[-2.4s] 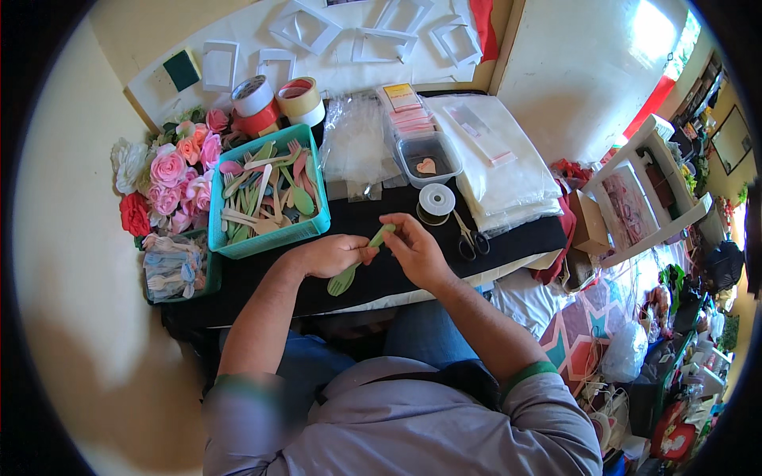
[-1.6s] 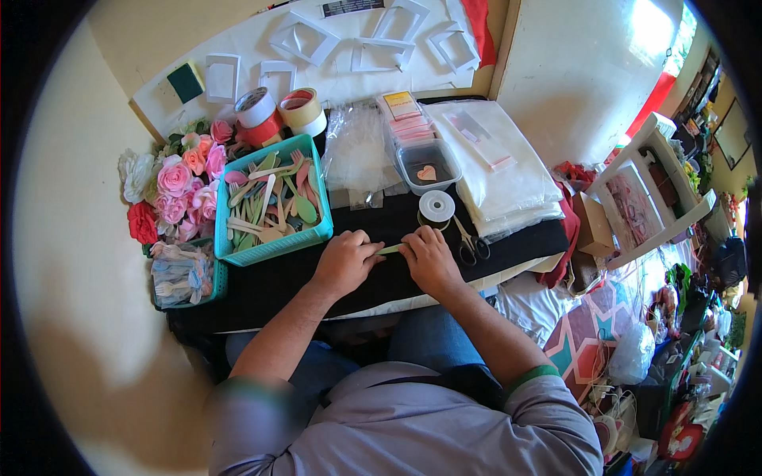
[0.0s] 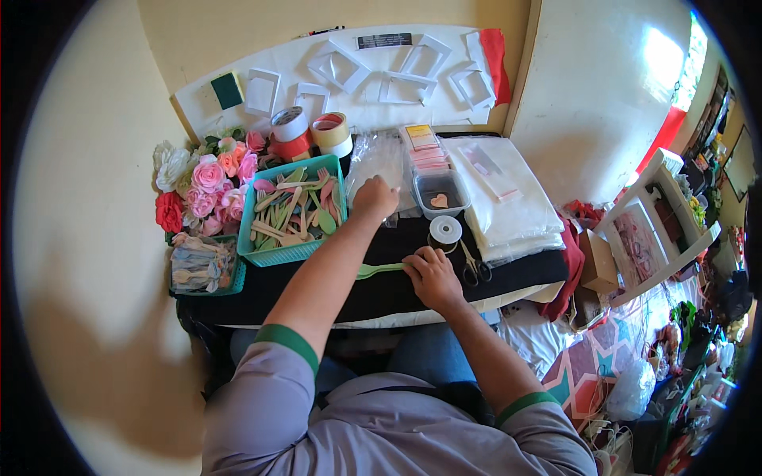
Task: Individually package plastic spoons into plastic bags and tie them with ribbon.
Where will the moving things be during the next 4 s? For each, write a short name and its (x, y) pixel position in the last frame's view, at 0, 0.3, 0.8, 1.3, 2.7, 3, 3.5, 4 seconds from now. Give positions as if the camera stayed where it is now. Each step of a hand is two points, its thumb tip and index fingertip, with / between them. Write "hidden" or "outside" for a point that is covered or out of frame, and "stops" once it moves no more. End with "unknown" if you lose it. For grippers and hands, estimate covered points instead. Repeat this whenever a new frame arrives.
green plastic spoon and fork set: (383, 268) (386, 268) (385, 268) (378, 269) (376, 270) (382, 270) (390, 269) (434, 251)
clear plastic bag: hidden hidden (381, 178) (371, 223) (291, 281) (291, 281) (291, 281) (304, 280)
left hand: (404, 188)/(389, 185) (396, 197)/(378, 187) (386, 190)/(377, 186) (370, 218)/(371, 212) (360, 264)/(366, 265) (361, 268)/(366, 264) (369, 276)/(371, 270) (354, 287)/(336, 262)
right hand: (409, 267)/(409, 261) (411, 269)/(410, 261) (410, 268)/(410, 261) (409, 270)/(409, 260) (410, 275)/(406, 266) (415, 264)/(410, 256) (417, 258)/(426, 239) (462, 243)/(476, 231)

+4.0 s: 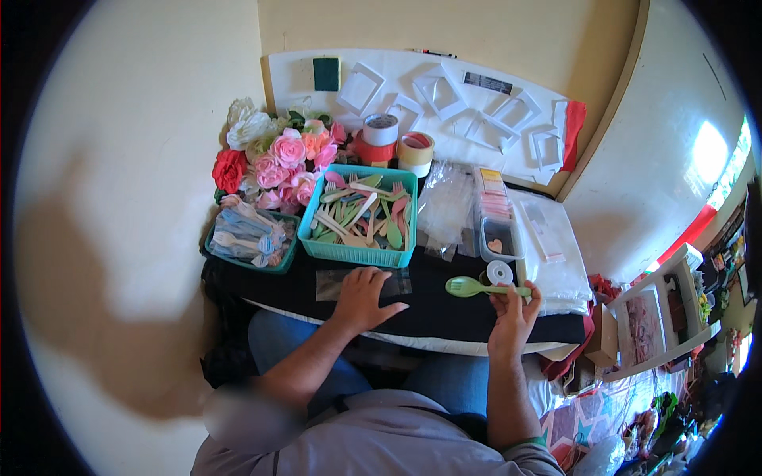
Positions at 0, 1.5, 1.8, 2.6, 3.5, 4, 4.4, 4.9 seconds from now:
green plastic spoon and fork set: (486, 289) (488, 266) (481, 273) (517, 285) (511, 290) (489, 303) (476, 312) (457, 326)
clear plastic bag: (363, 283) (420, 291) (409, 308) (438, 323) (449, 331) (449, 323) (426, 345) (435, 357)
left hand: (402, 303)/(391, 274) (434, 279)/(433, 274) (433, 285)/(434, 282) (447, 294)/(450, 288) (458, 322)/(462, 312) (460, 333)/(449, 283) (446, 329)/(445, 317) (454, 338)/(453, 330)
right hand: (514, 288)/(526, 281) (514, 265)/(531, 251) (506, 266)/(519, 251) (546, 280)/(561, 265) (540, 280)/(552, 267) (515, 294)/(530, 274) (498, 303)/(508, 282) (495, 298)/(487, 283)

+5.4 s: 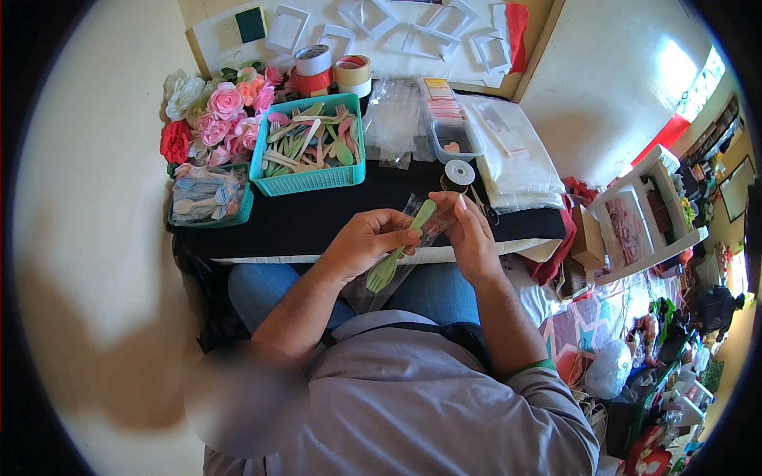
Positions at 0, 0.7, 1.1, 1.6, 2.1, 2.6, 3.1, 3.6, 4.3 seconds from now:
green plastic spoon and fork set: (400, 248) (393, 251) (385, 261) (378, 262) (385, 241) (377, 235) (344, 220) (346, 216) (343, 213)
clear plastic bag: (393, 256) (392, 253) (388, 254) (382, 254) (391, 231) (384, 227) (356, 214) (355, 211) (348, 210)
left hand: (416, 235)/(417, 232) (407, 219)/(411, 222) (405, 220)/(410, 221) (408, 227)/(401, 207) (395, 230)/(391, 214) (386, 226)/(383, 221) (359, 220)/(357, 207) (356, 221)/(355, 207) (314, 221)/(306, 217)
right hand: (462, 199)/(433, 195) (446, 205)/(420, 197) (430, 213)/(414, 212) (410, 219)/(405, 214) (413, 203)/(415, 202) (407, 198)/(410, 201) (386, 200)/(387, 200) stops

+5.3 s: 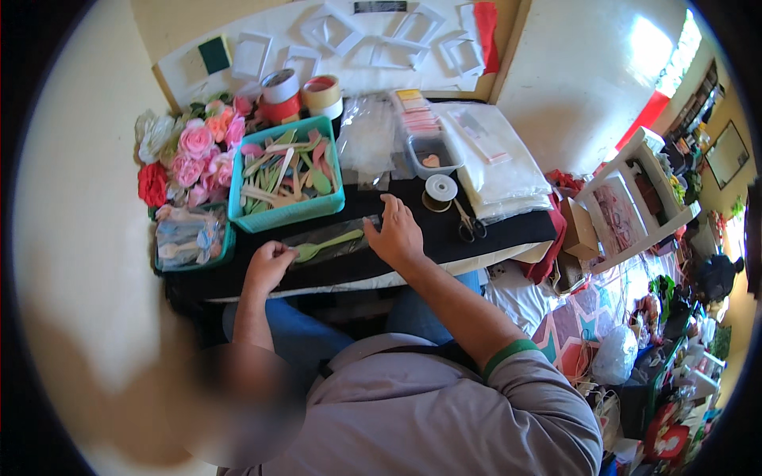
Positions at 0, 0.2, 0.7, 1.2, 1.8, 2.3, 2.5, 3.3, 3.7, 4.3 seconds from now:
black-handled scissors: (468, 224) (471, 228) (478, 237) (502, 248) (477, 239) (467, 244) (464, 242) (457, 237) stops
left hand: (296, 251)/(288, 255) (295, 256)/(277, 248) (444, 251)/(442, 232) (446, 229)/(436, 224) (423, 224)/(424, 206) (412, 204)/(416, 193) (411, 202)/(418, 190) (413, 206)/(419, 196) (413, 209)/(414, 198) (424, 221)/(423, 216)
right hand: (370, 221)/(386, 200) (434, 224)/(443, 213) (475, 247)/(486, 235) (492, 253)/(496, 246) (469, 242)/(472, 231) (457, 251)/(462, 242) (454, 248)/(458, 240) (449, 240)/(451, 236) stops

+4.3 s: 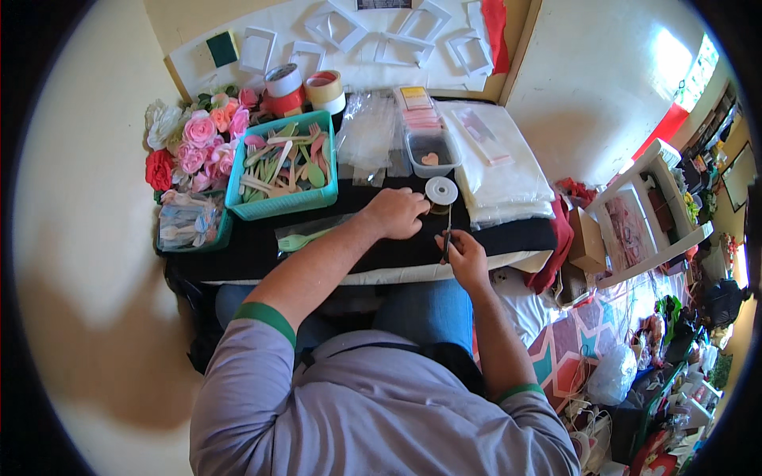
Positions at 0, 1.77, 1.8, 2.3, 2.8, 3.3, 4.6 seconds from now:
black-handled scissors: (448, 238) (398, 246) (398, 247) (399, 247) (401, 245) (462, 232) (459, 229)
piece of gold ribbon: hidden (375, 234) (375, 234) (380, 232) (365, 237) (365, 235) (401, 213)
left hand: (417, 221)/(417, 216) (373, 243)/(364, 236) (372, 243)/(364, 236) (370, 241)/(367, 234) (365, 238)/(363, 235) (363, 236)/(360, 234) (394, 200)/(388, 198)
right hand: (439, 241)/(444, 238) (397, 244)/(394, 251) (397, 245)/(394, 251) (397, 245)/(393, 252) (397, 255)/(401, 250) (459, 245)/(468, 223) (411, 211)/(408, 215)

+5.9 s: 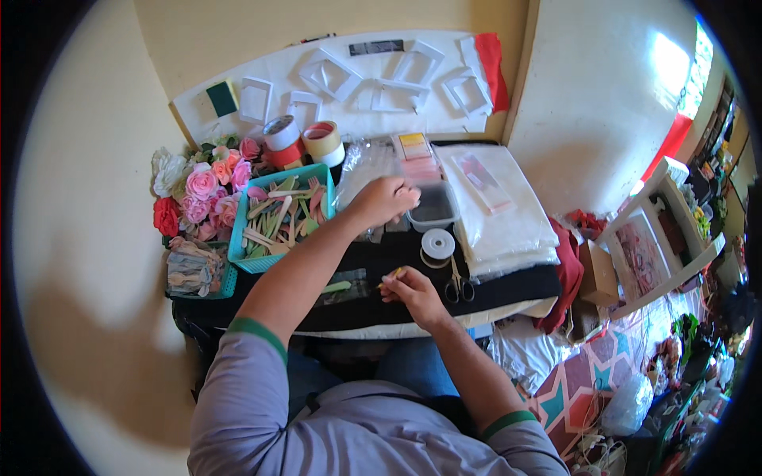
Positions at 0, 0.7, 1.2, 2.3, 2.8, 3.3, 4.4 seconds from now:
green plastic spoon and fork set: (330, 289) (330, 289) (330, 289) (330, 289) (330, 289) (330, 289) (331, 326)
clear plastic bag: (341, 287) (341, 287) (341, 287) (341, 287) (341, 287) (337, 289) (340, 310)
piece of gold ribbon: (391, 278) (328, 327) (330, 334) (351, 327) (360, 322) (400, 296) (371, 295)
pink heart-shaped tag: hidden (338, 310) (338, 324) (352, 344) (356, 339) (395, 318) hidden
left hand: (415, 203)/(410, 201) (333, 309)/(348, 309) (335, 329)/(343, 331) (348, 362)/(352, 348) (342, 350)/(349, 342) (343, 287)/(336, 267) (335, 297)/(342, 287)
right hand: (388, 279)/(390, 282) (339, 339)/(334, 334) (342, 347)/(339, 343) (350, 338)/(355, 336) (362, 331)/(360, 326) (403, 300)/(398, 304) (377, 307)/(378, 301)

